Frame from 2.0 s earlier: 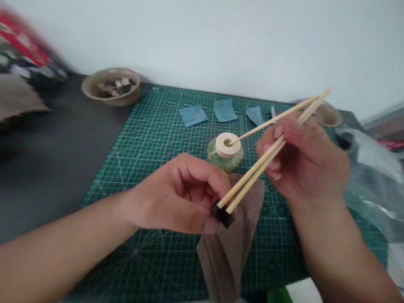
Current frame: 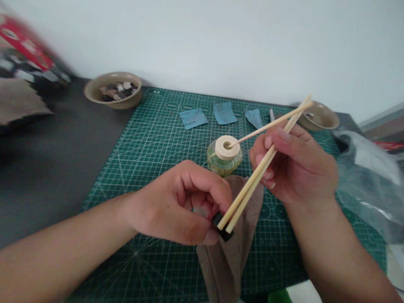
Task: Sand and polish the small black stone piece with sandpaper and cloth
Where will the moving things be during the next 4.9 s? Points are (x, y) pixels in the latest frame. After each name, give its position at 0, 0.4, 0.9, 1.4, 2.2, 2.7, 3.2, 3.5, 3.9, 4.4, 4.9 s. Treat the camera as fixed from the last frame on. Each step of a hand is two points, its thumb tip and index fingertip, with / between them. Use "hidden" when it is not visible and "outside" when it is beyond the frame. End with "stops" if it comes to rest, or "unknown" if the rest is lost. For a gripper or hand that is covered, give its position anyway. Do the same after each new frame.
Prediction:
small black stone piece: (222, 227) (221, 232) (222, 231) (224, 220) (225, 211) (220, 203) (226, 208) (224, 205) (221, 202) (223, 207) (222, 208)
pair of wooden reed sticks: (266, 162) (269, 161) (269, 160) (272, 156) (272, 153) (274, 155) (273, 152) (274, 149) (275, 155) (272, 150) (270, 152)
left hand: (222, 248)/(230, 235) (216, 252)/(227, 239) (221, 249)/(229, 239) (226, 242)/(231, 225) (228, 233)/(234, 219) (226, 228)/(234, 215) (230, 229)/(236, 216) (230, 228)/(236, 214) (231, 233)/(237, 220) stops
right hand: (279, 124)/(275, 144) (280, 123)/(277, 145) (284, 122)/(277, 145) (287, 121)/(284, 143) (287, 122)/(282, 143) (283, 124)/(280, 143) (286, 120)/(282, 143) (287, 118)/(283, 141) (286, 121)/(286, 145) (286, 122)/(286, 142) (284, 117)/(283, 142)

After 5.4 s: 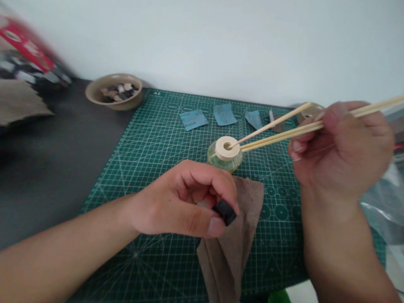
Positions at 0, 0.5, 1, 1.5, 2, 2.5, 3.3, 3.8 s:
small black stone piece: (225, 212) (226, 213) (230, 211) (232, 217) (230, 204) (227, 180) (226, 180) (228, 190)
pair of wooden reed sticks: (322, 125) (316, 132) (320, 68) (241, 120) (368, 78) (301, 133) (273, 156) (272, 154)
left hand: (227, 240)/(241, 226) (228, 238)/(237, 225) (231, 236)/(242, 220) (235, 245)/(243, 225) (235, 227)/(243, 214) (234, 194)/(236, 183) (232, 196)/(241, 185) (234, 205)/(240, 195)
right hand: (327, 106)/(329, 122) (294, 118)/(290, 129) (250, 102)/(255, 123) (223, 137)/(229, 145) (309, 73)/(307, 95) (302, 121)/(302, 132) (283, 144)/(284, 150) (278, 143)/(281, 148)

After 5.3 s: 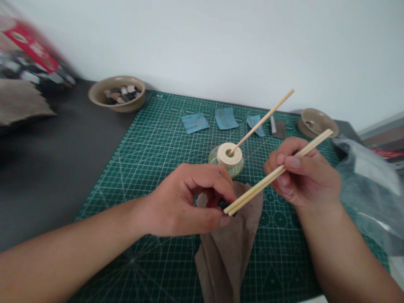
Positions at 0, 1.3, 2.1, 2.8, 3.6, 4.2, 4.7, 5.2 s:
small black stone piece: (227, 206) (226, 208) (226, 207) (227, 209) (224, 212) (223, 220) (221, 207) (221, 183)
pair of wooden reed sticks: (279, 171) (286, 169) (287, 172) (290, 169) (294, 170) (291, 174) (293, 173) (321, 143)
left hand: (233, 221)/(238, 213) (233, 223)/(238, 215) (234, 225)/(239, 215) (232, 224)/(238, 217) (219, 217)/(224, 217) (217, 218)/(228, 226) (218, 214)/(223, 212) (232, 197)/(232, 176)
right hand: (285, 158)/(287, 162) (286, 159)/(292, 162) (286, 160)/(290, 165) (287, 159)/(294, 163) (303, 158)/(306, 162) (304, 160)/(302, 165) (310, 159)/(307, 164) (301, 140)/(305, 140)

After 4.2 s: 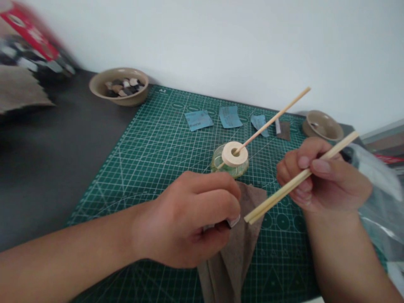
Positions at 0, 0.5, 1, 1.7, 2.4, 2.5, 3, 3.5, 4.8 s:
small black stone piece: (230, 222) (228, 209) (228, 183) (235, 186) (238, 191) (240, 193) (238, 190) (215, 161) (233, 233)
pair of wooden reed sticks: (302, 177) (304, 176) (333, 146) (334, 142) (338, 143) (341, 144) (338, 91) (276, 133) (184, 43)
glass diffuser bottle with wooden cap: (231, 160) (231, 160) (231, 160) (231, 160) (231, 160) (231, 160) (231, 160) (231, 160) (171, 92)
single wooden reed stick: (274, 119) (274, 119) (274, 119) (274, 119) (274, 119) (274, 119) (274, 119) (274, 119) (180, 34)
left hand: (223, 219)/(236, 228) (224, 215)/(231, 214) (239, 198)/(240, 177) (232, 206)/(248, 179) (239, 204)/(248, 185) (239, 207)/(250, 187) (236, 207)/(247, 183) (213, 181)/(230, 154) (218, 274)/(257, 227)
right hand: (318, 163)/(316, 168) (324, 162)/(321, 167) (313, 142)/(317, 142) (318, 145)/(308, 139) (314, 149)/(309, 139) (314, 151)/(311, 140) (272, 118)/(272, 126) (263, 170)/(288, 170) (166, 102)/(174, 75)

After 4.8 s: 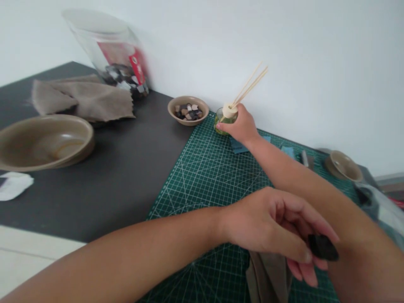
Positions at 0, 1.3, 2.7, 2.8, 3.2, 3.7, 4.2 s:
small black stone piece: (323, 247) (275, 221) (266, 218) (266, 218) (266, 219) (289, 216) (320, 211)
pair of wooden reed sticks: (247, 90) (248, 101) stops
glass diffuser bottle with wooden cap: (226, 120) (236, 124) stops
single wooden reed stick: (247, 84) (265, 105) stops
brown polishing cloth: (268, 276) (268, 276) (268, 276) (268, 276) (266, 257) (268, 256) (293, 241)
left hand: (323, 272)/(340, 246) (266, 221)/(283, 217) (265, 223)/(266, 214) (262, 222)/(260, 215) (263, 220)/(258, 219) (274, 216)/(272, 215) (287, 219)/(292, 185)
right hand: (218, 126)/(228, 107) (309, 195)/(306, 193) (280, 216)/(276, 207) (280, 215)/(277, 210) (282, 218)/(284, 221) (275, 220)/(276, 213) (326, 216)/(315, 209)

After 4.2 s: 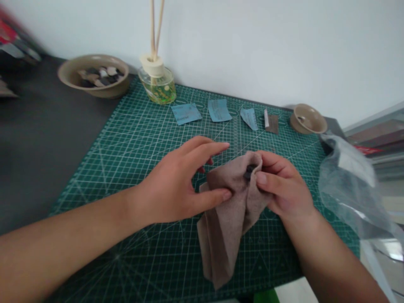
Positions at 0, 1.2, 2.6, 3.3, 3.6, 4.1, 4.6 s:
small black stone piece: (249, 173) (237, 178) hidden hidden hidden hidden hidden
brown polishing cloth: (229, 212) (214, 209) (213, 220) (209, 213) (209, 218) (209, 219) (211, 213)
left hand: (223, 189)/(229, 149) (221, 163)/(196, 191) (223, 185)/(237, 176) (226, 191)/(230, 189) (230, 200)/(234, 198) (232, 194)/(229, 199) (231, 193)/(225, 192)
right hand: (252, 177)/(246, 171) (239, 183)/(239, 179) (233, 179)/(242, 201) (214, 197)/(233, 190) (215, 206)/(224, 177) (220, 197)/(232, 193) (231, 190)/(233, 192)

